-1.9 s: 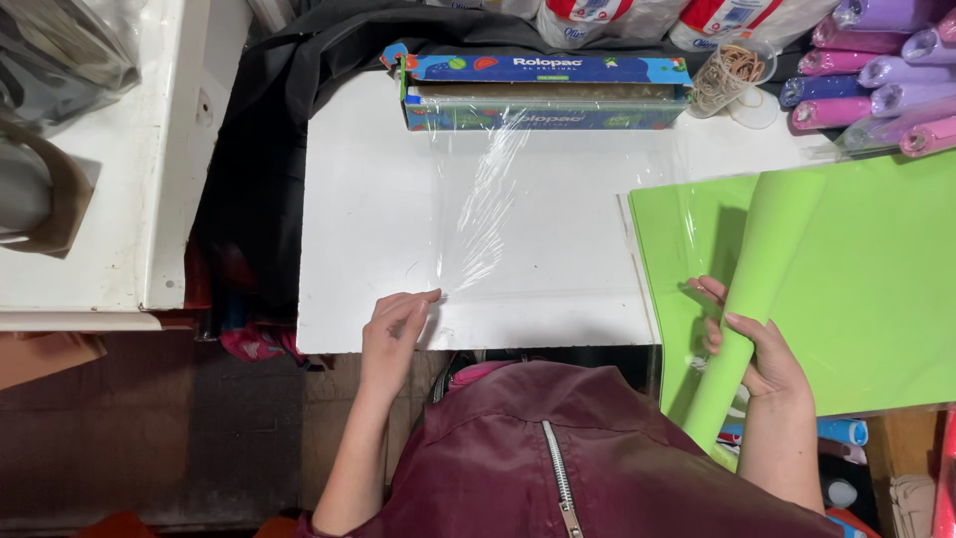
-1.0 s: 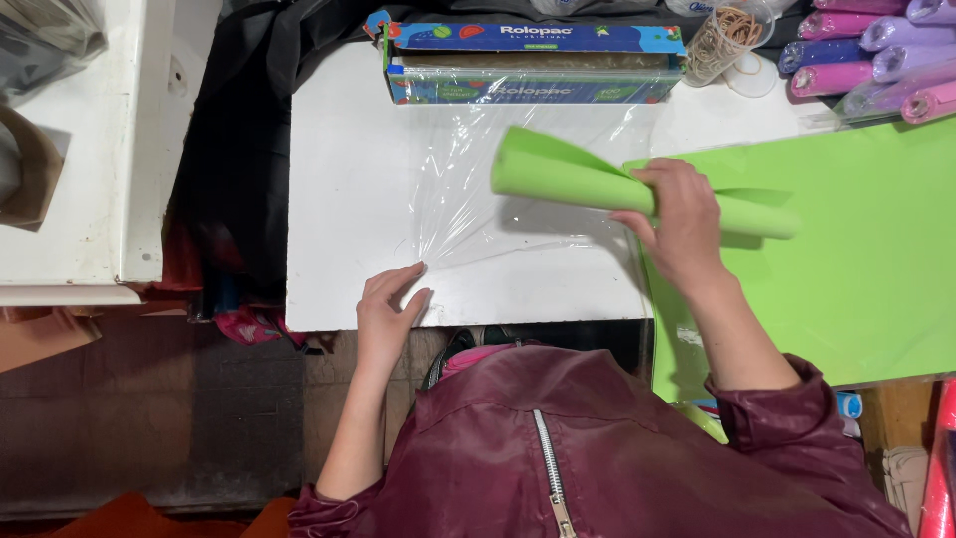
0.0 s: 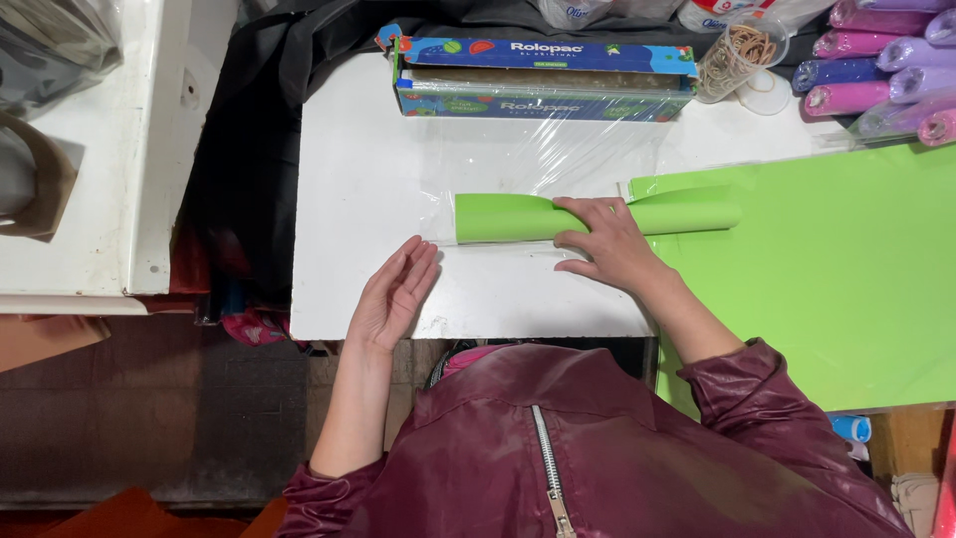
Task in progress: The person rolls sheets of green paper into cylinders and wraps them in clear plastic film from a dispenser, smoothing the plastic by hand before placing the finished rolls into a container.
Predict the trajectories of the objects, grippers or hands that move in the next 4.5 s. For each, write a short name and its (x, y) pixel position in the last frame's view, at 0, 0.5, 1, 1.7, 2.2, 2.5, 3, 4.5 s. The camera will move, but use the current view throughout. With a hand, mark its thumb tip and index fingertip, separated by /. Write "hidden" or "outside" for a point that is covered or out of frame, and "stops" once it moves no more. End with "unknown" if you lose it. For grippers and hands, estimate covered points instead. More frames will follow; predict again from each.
rolled green paper sheet: (595, 215) (593, 210) (597, 209) (593, 205) (594, 204) (593, 203) (588, 199) (589, 186)
left hand: (405, 257)/(417, 241) (474, 259)/(460, 206) (543, 219)/(533, 220) (550, 199)/(539, 208) (550, 191)/(533, 204) (547, 188)/(532, 201) (524, 175)/(505, 175) (520, 200)/(524, 175)
right hand: (555, 268)/(560, 243) (558, 228)/(562, 227) (558, 226)/(566, 221) (601, 228)/(607, 221) (633, 197)/(641, 196) (644, 182)/(653, 165) (553, 223)/(553, 186) (652, 158)/(652, 162)

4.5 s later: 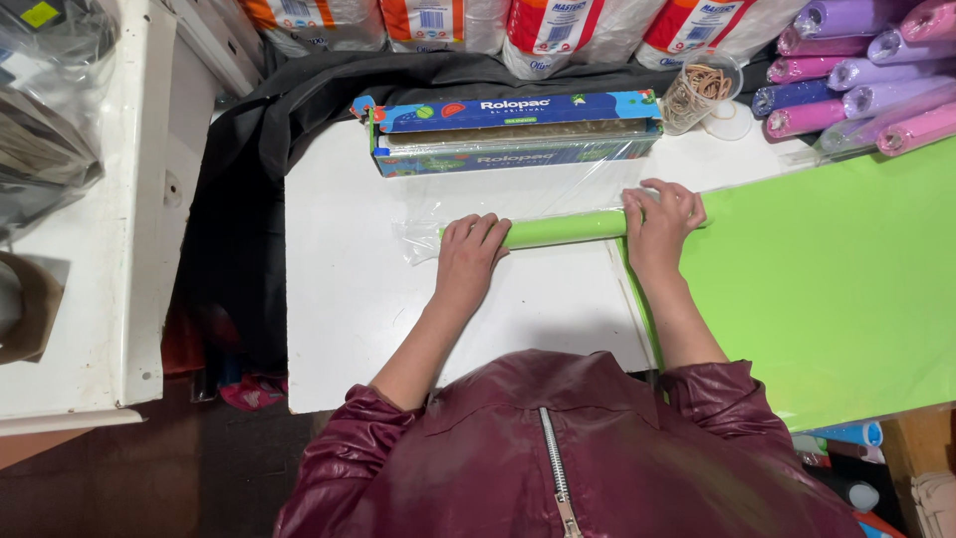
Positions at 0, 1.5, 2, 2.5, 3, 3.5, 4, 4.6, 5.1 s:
rolled green paper sheet: (572, 227) (576, 219) (574, 217) (576, 215) (574, 214) (569, 215) (571, 214) (572, 201) (587, 171)
clear plastic film sheet: (526, 212) (527, 206) (534, 203) (533, 202) (555, 205) (524, 214) (526, 214) (524, 205) (534, 170)
left hand: (507, 248)/(508, 224) (505, 244)/(507, 210) (493, 241)/(493, 218) (489, 239)/(489, 218) (495, 237)/(496, 218) (502, 237)/(500, 210) (502, 237)/(501, 211) (510, 235)/(497, 191) (473, 189)/(489, 147)
right hand: (629, 195)/(630, 197) (613, 182)/(616, 199) (402, 215)/(385, 177) (383, 226)/(383, 164) (452, 209)/(458, 156) (537, 195)/(541, 154) (625, 180)/(634, 144) (556, 221)/(559, 186) (594, 191)/(598, 149)

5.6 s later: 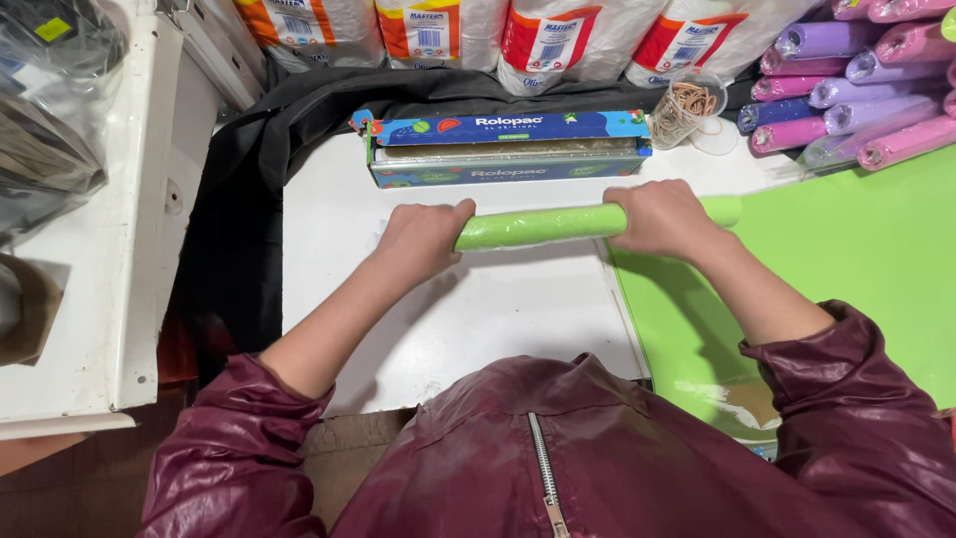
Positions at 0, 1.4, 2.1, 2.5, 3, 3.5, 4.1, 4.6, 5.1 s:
rolled green paper sheet: (580, 223) (580, 255) (568, 264) (573, 271) (574, 271) (574, 269) (621, 167) (578, 245) (556, 237)
clear plastic film sheet: (530, 227) (523, 259) (516, 256) (516, 272) (515, 276) (516, 275) (562, 221) (541, 252) (512, 221)
left hand: (448, 257)/(463, 221) (418, 262)/(430, 244) (413, 258)/(415, 252) (413, 270)/(397, 258) (426, 288)/(423, 259) (407, 276)/(445, 259) (505, 295)/(493, 274) (465, 294)/(481, 249) (419, 221)/(397, 182)
right hand: (621, 238)/(610, 212) (607, 272)/(627, 254) (598, 290)/(608, 269) (610, 291)/(606, 266) (609, 284)/(603, 263) (610, 280)/(607, 260) (576, 190)/(636, 159) (663, 202)/(692, 212) (673, 184)/(700, 155)

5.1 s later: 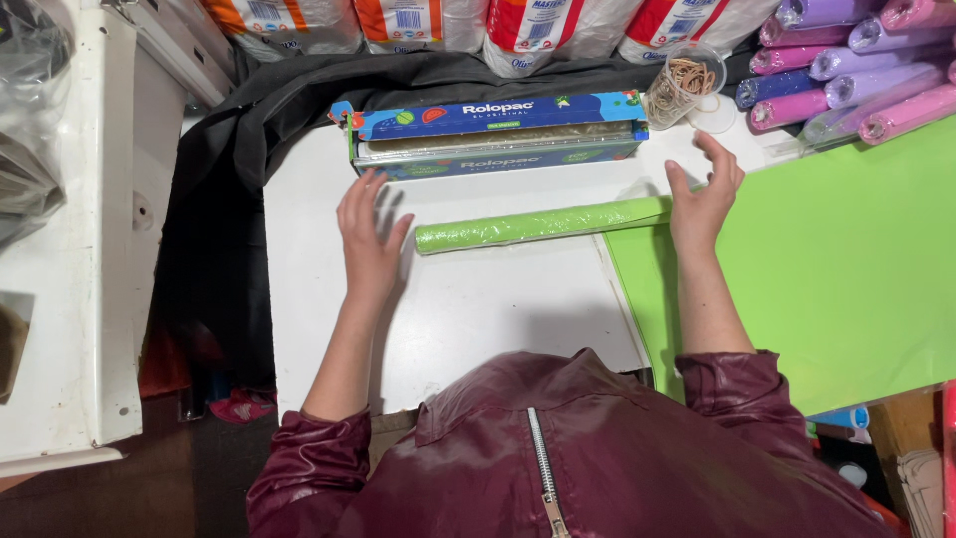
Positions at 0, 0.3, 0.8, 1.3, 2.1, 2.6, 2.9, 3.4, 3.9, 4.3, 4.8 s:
rolled green paper sheet: (556, 224) (556, 224) (556, 224) (556, 224) (556, 224) (556, 224) (519, 224) (441, 234) stops
clear plastic film sheet: (523, 229) (523, 229) (523, 229) (523, 229) (523, 229) (523, 229) (479, 221) (410, 236) stops
clear plastic film sheet: hidden hidden hidden hidden hidden hidden hidden hidden hidden (503, 141) (491, 91)
left hand: (408, 214)/(383, 174) (360, 169)/(360, 151) (362, 168)/(366, 160) (395, 159)/(396, 148) (361, 158)/(359, 146) (375, 171)/(358, 160) (381, 191)/(370, 171) (361, 156)/(345, 150) (378, 152)/(364, 157) (371, 152)/(366, 163) (330, 87)/(336, 101)
right hand: (674, 164)/(703, 133) (642, 143)/(642, 126) (538, 150)/(542, 144) (454, 178)/(440, 163) (627, 152)/(629, 133) (619, 174)/(626, 147) (559, 236)/(552, 203) (571, 153)/(577, 134) (648, 126)/(655, 135) (632, 131)/(638, 139) (661, 49)/(658, 63)

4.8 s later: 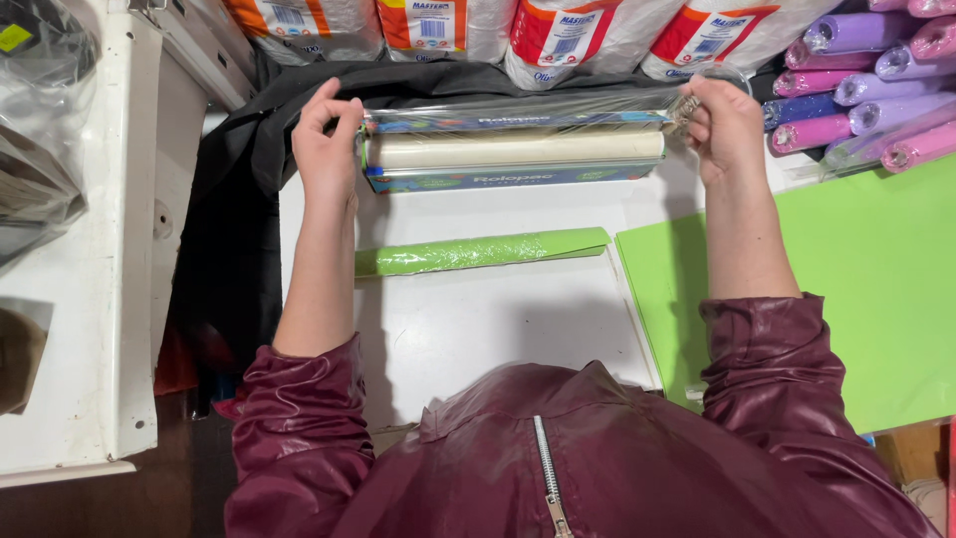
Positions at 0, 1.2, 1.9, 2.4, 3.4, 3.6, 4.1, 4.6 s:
clear plastic film sheet: (436, 257) (436, 257) (436, 257) (436, 257) (432, 264) (408, 264) (381, 263) (374, 263)
clear plastic film sheet: (520, 114) (533, 68) (546, 237) (530, 243) (540, 248) (531, 242) (541, 226) (537, 227)
right hand: (692, 77)/(688, 90) outside/(809, 40) (721, 266)/(714, 271) (679, 292)/(673, 294) (702, 285)/(716, 268) (643, 257)/(652, 234) (391, 217)/(372, 192) (370, 253)/(376, 186)

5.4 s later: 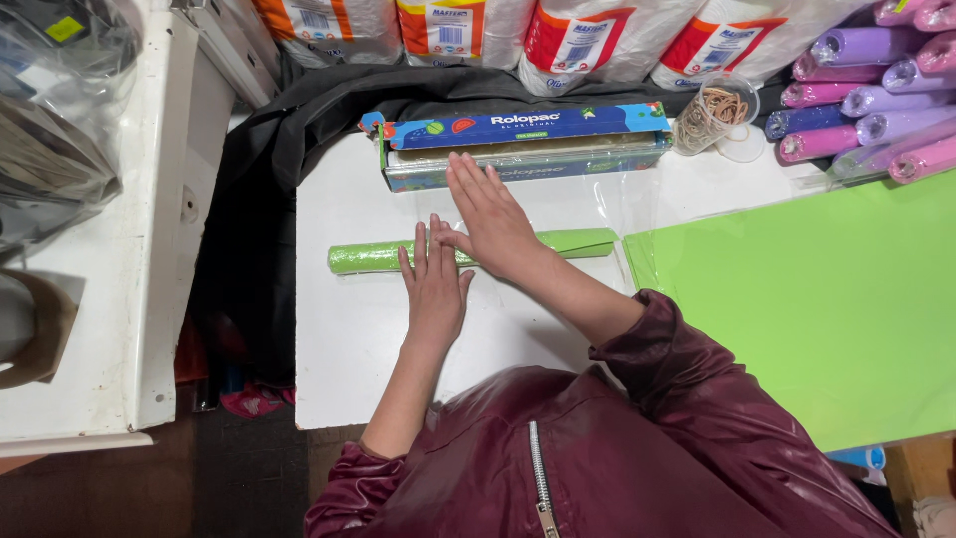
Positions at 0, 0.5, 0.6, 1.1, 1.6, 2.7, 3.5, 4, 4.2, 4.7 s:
rolled green paper sheet: (472, 251) (474, 252) (474, 251) (474, 252) (476, 250) (473, 225) (461, 240) (478, 271) (482, 271) (488, 280)
clear plastic film sheet: (396, 257) (406, 257) (404, 257) (403, 257) (395, 257) (399, 236) (403, 243) (425, 279) (430, 280) (441, 287)
clear plastic film sheet: (550, 224) (535, 231) (535, 232) (541, 234) (541, 239) (559, 218) (536, 228) (539, 248) (541, 251) (537, 266)
left hand: (470, 269)/(447, 227) (472, 271)/(446, 227) (472, 271)/(447, 227) (471, 271)/(447, 227) (464, 273)/(454, 227) (399, 238)/(373, 184) (380, 244)/(392, 204) (447, 306)/(417, 252) (446, 303)/(422, 253) (451, 303)/(437, 275)
right hand: (434, 239)/(448, 172) (543, 214)/(565, 161) (559, 211)/(583, 159) (622, 194)/(654, 151) (573, 262)/(578, 223) (732, 178)/(684, 171) (637, 214)/(642, 206) (674, 224)/(685, 183) (616, 225)/(659, 181) (541, 292)/(537, 255)

